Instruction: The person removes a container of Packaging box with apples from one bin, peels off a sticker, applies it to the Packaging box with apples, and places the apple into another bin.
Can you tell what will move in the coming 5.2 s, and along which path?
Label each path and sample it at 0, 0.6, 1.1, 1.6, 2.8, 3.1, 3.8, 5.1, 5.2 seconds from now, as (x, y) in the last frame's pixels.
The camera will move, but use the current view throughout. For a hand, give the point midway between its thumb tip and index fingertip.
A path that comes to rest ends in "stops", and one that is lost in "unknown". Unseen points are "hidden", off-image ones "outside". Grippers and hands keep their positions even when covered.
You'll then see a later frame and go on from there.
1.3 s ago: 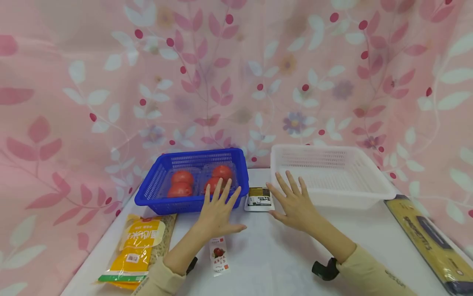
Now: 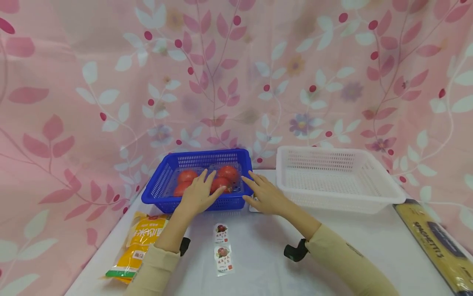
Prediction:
left hand: (218, 180) (211, 170) (214, 170) (216, 172) (219, 175) (220, 174) (217, 173) (218, 169) (218, 167)
right hand: (241, 188) (226, 177) (224, 172) (224, 173) (223, 180) (224, 177) (221, 173) (220, 171) (219, 170)

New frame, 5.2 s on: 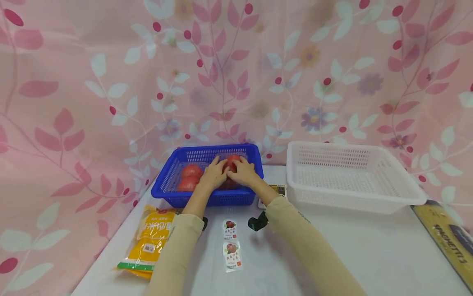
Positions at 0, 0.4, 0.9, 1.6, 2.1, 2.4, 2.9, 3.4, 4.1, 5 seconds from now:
clear plastic box of red fruit: (231, 169) (232, 164) (234, 161) (251, 158) (273, 167) (282, 180) (286, 205) (289, 227) (285, 243) (285, 243)
left hand: (226, 163) (226, 160) (226, 156) (244, 153) (267, 165) (277, 181) (284, 211) (290, 242) (289, 261) (284, 259)
right hand: (228, 166) (228, 162) (229, 159) (248, 155) (271, 168) (280, 184) (286, 213) (293, 239) (292, 255) (289, 253)

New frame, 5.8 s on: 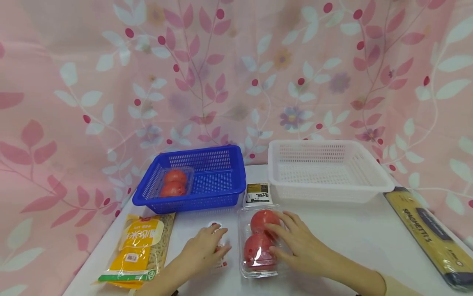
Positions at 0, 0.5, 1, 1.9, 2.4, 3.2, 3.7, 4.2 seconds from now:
fruit label sticker: (216, 226) (216, 226) (221, 235) (223, 231) (239, 226) (258, 242) (257, 229) (260, 213)
sticker backing strip: (221, 248) (221, 248) (220, 249) (221, 241) (238, 233) (252, 247) (253, 244) (251, 234)
left hand: (227, 240) (216, 242) (219, 245) (222, 236) (239, 228) (254, 243) (252, 242) (244, 246)
right hand: (266, 240) (264, 241) (263, 242) (259, 243) (253, 232) (259, 239) (262, 235) (268, 217)

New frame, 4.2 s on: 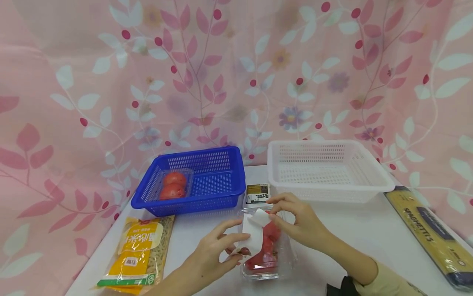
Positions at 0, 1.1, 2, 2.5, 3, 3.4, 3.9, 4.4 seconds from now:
fruit label sticker: (259, 218) (269, 207) (262, 231) stops
sticker backing strip: (251, 238) (214, 243) (217, 252) (216, 249) (216, 247) stops
left hand: (245, 249) (215, 244) (224, 239) (258, 244) (259, 250) (260, 249) (261, 250) (250, 247)
right hand: (268, 219) (270, 214) (266, 240) (266, 245) (262, 258) (261, 259) (263, 259) (273, 242)

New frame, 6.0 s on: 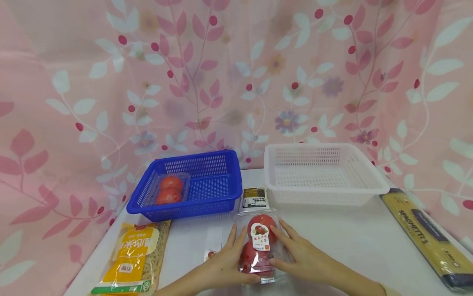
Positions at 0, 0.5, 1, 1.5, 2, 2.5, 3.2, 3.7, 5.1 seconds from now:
clear plastic box of red fruit: (259, 246) (260, 244) (264, 237) (271, 218) (289, 189) (316, 169) (331, 159) (334, 169) (337, 174)
fruit label sticker: (260, 237) (262, 235) (266, 228) (274, 209) (291, 181) (318, 162) (333, 152) (335, 164) (337, 168)
left hand: (252, 251) (255, 251) (260, 245) (269, 226) (290, 197) (316, 178) (334, 165) (337, 174) (338, 178)
right hand: (270, 244) (269, 242) (272, 234) (282, 215) (299, 188) (319, 171) (333, 158) (334, 166) (339, 170)

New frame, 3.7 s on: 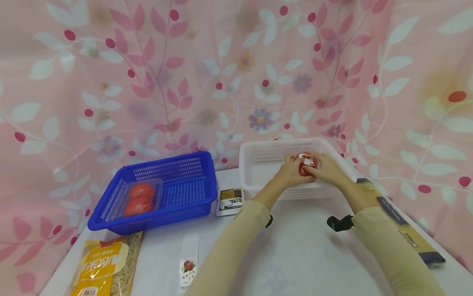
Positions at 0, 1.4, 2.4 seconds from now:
left hand: (310, 169) (310, 174) (293, 174)

